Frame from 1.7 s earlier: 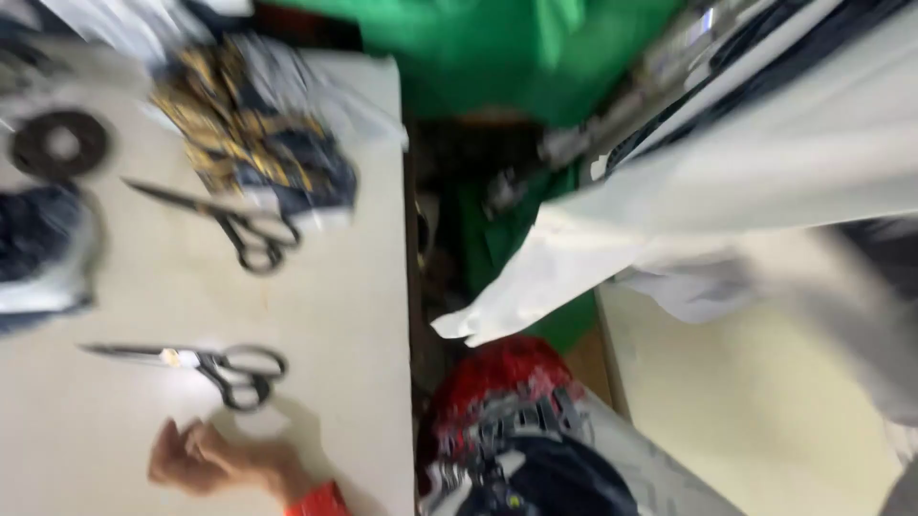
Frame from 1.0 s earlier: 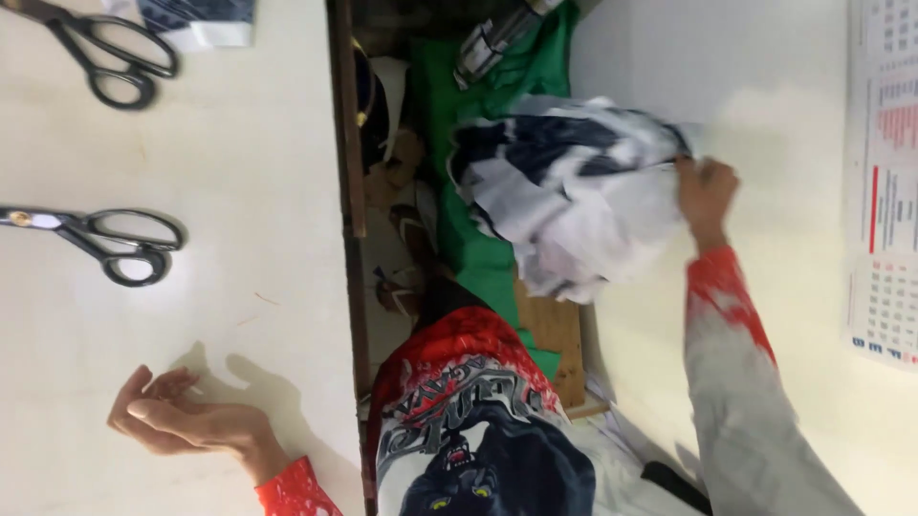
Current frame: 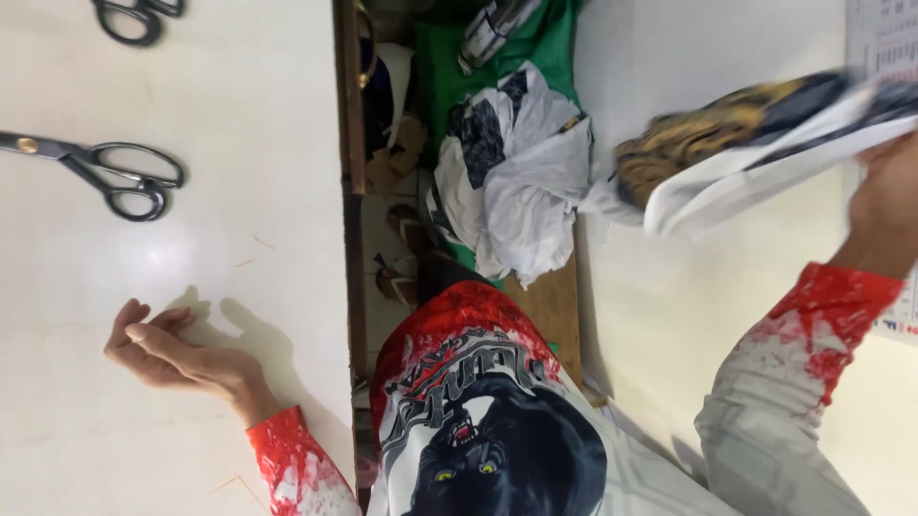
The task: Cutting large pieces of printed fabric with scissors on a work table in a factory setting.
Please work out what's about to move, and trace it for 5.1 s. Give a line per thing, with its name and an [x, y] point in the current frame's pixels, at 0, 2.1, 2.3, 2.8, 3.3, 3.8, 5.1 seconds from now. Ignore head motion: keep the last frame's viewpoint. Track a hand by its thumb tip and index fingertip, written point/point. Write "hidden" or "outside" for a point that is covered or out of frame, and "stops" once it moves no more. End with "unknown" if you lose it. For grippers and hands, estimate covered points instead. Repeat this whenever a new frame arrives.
navy and gold printed fabric: [753, 143] hidden outside outside outside outside outside
black tailor's scissors: [69, 155] [69, 155] [69, 155] [69, 155] [69, 155] [69, 155] [283, 439]

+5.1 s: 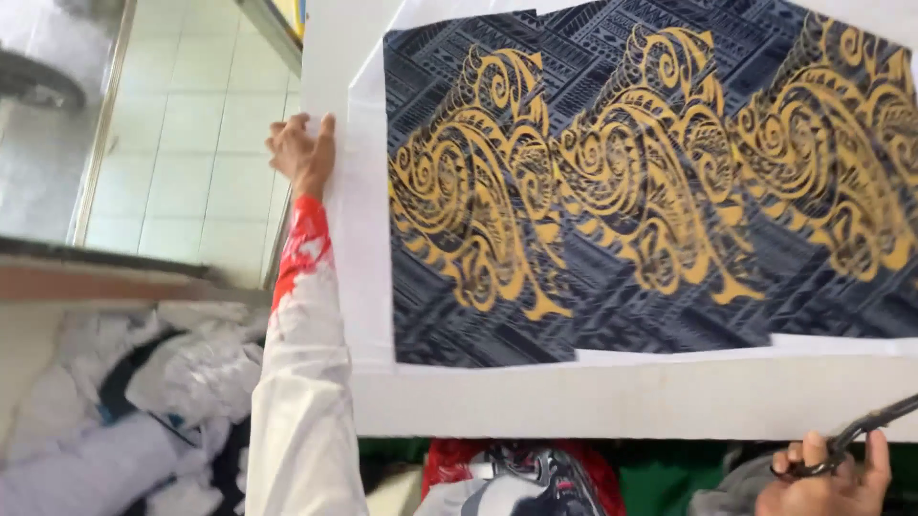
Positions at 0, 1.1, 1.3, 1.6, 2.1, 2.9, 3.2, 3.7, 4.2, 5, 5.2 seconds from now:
navy and gold printed fabric: [631, 193] [451, 259] stops
black tailor's scissors: [858, 430] [621, 499] [571, 477] [435, 492] [374, 424] [365, 407] [364, 401] [352, 375] [346, 343] [343, 312] [341, 301]
left hand: [325, 117]/[309, 122] [331, 17]/outside [327, 76]/[312, 52] [349, 268]/[326, 215] [360, 359]/[327, 264] [358, 363]/[324, 265] [358, 364]/[324, 265] [358, 367]/[324, 264] stops
right hand: [824, 436]/[897, 443] outside outside/[598, 500] outside/[470, 501] [382, 494]/[398, 443] [385, 460]/[394, 423] [377, 469]/[395, 421] [380, 430]/[388, 393] [377, 397]/[387, 365] [376, 362]/[389, 330] [375, 344]/[394, 318]

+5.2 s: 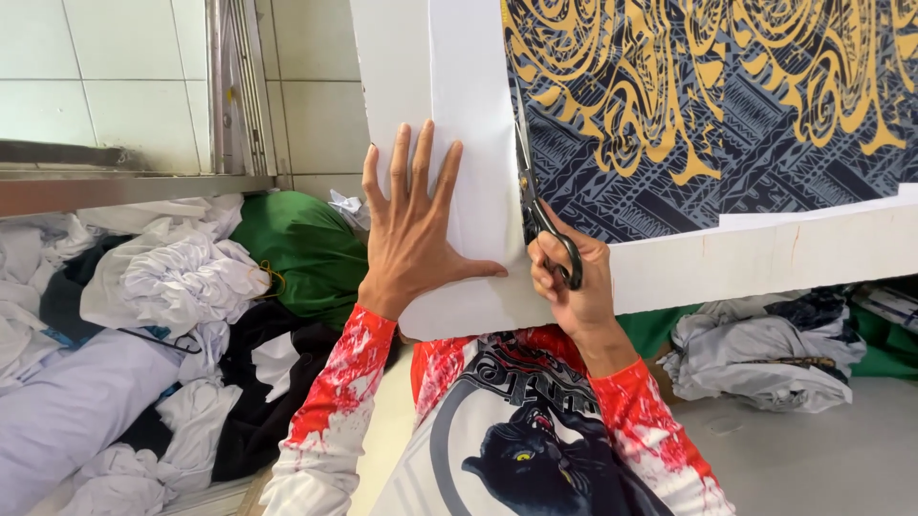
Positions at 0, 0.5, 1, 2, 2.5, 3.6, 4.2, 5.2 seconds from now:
black tailor's scissors: [528, 193] [526, 184] [523, 174] [520, 106] [524, 88] [514, 14] outside outside
right hand: [546, 241]/[539, 205] [535, 233]/[534, 195] [530, 223]/[533, 186] [535, 160]/[530, 128] [538, 132]/[529, 110] [528, 51]/[513, 54] [517, 1]/[503, 11] outside

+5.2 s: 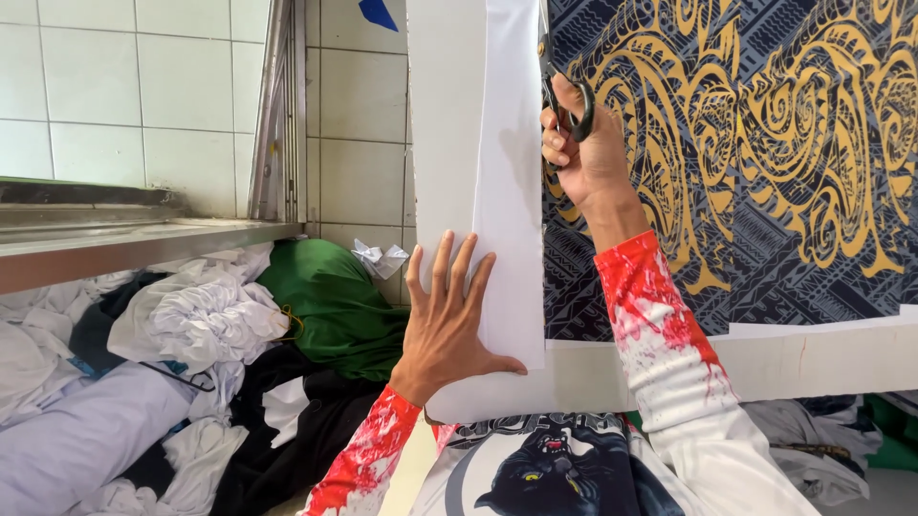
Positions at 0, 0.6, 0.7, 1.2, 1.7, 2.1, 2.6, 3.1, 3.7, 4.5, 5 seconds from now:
black tailor's scissors: [549, 60] [545, 38] [546, 30] [543, 9] outside outside outside [502, 15] [741, 378] [758, 422] [722, 396]
white fabric strip: hidden hidden hidden hidden hidden hidden [505, 181] [490, 150] [414, 295] hidden hidden
right hand: [560, 83]/[562, 103] [555, 61]/[553, 54] [554, 55]/[553, 55] [551, 28]/[555, 38] outside/[553, 16] outside outside [513, 35]/[501, 21] [721, 427]/[733, 383] [761, 484]/[768, 439] [734, 459]/[728, 418]

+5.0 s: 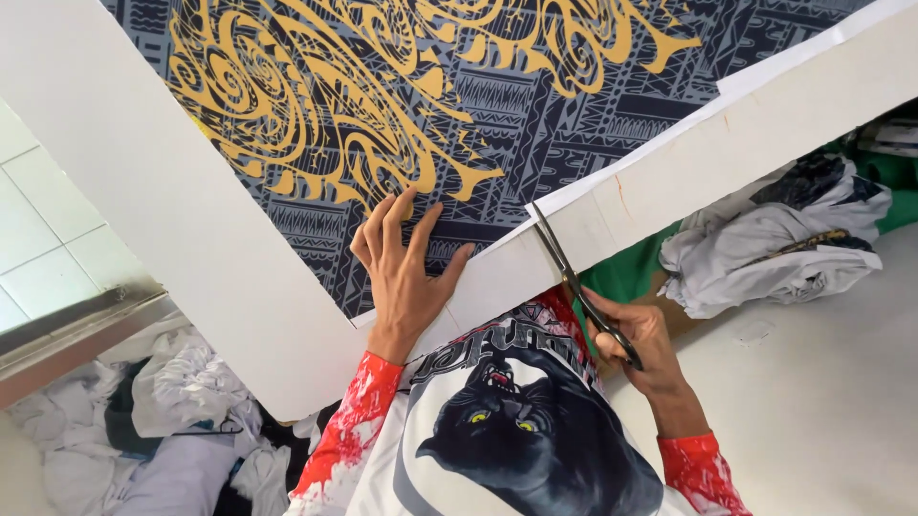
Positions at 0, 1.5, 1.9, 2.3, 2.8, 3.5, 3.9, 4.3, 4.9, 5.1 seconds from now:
black tailor's scissors: [571, 280] [553, 247] [543, 228] [532, 204] [519, 184] [502, 162] [494, 141] [484, 125] [471, 106] [461, 89]
right hand: [593, 341]/[586, 298] [572, 307]/[570, 262] [563, 290]/[559, 244] [555, 269]/[552, 225] [545, 245]/[540, 203] [523, 221]/[520, 179] [518, 192]/[512, 161] [510, 180]/[505, 145] [498, 161]/[493, 129] [491, 137]/[483, 111]

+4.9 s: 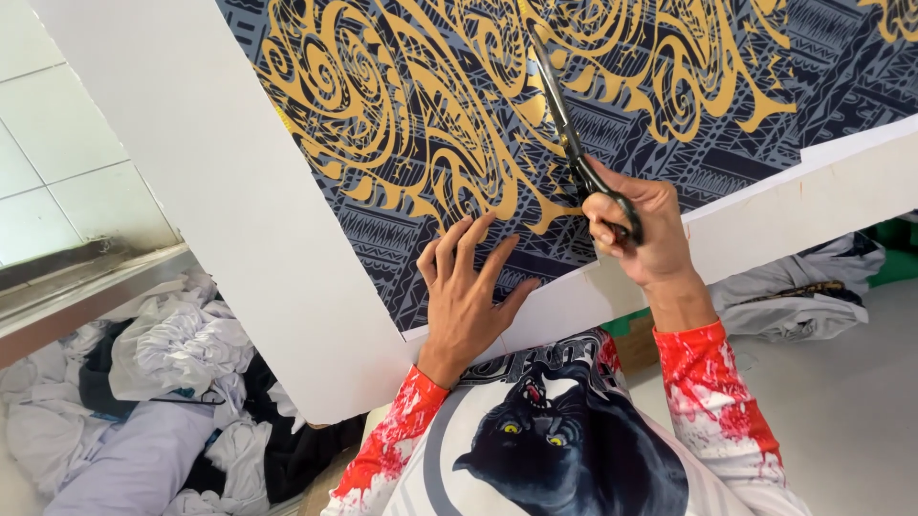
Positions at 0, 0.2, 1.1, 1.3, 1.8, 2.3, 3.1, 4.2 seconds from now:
black tailor's scissors: [569, 140] [564, 122] [560, 102] [562, 110] [559, 91] [548, 85] [541, 40] outside
left hand: [539, 279]/[516, 239] [539, 278]/[515, 239] [539, 280]/[515, 241] [543, 275]/[527, 242] [590, 285]/[590, 239] [587, 279]/[594, 238] unknown
right hand: [589, 202]/[585, 165] [589, 178]/[579, 147] [583, 151]/[567, 135] [589, 161]/[575, 132] [579, 139]/[564, 130] [565, 135]/[559, 96] [560, 84]/[549, 56] [535, 29]/[524, 1]

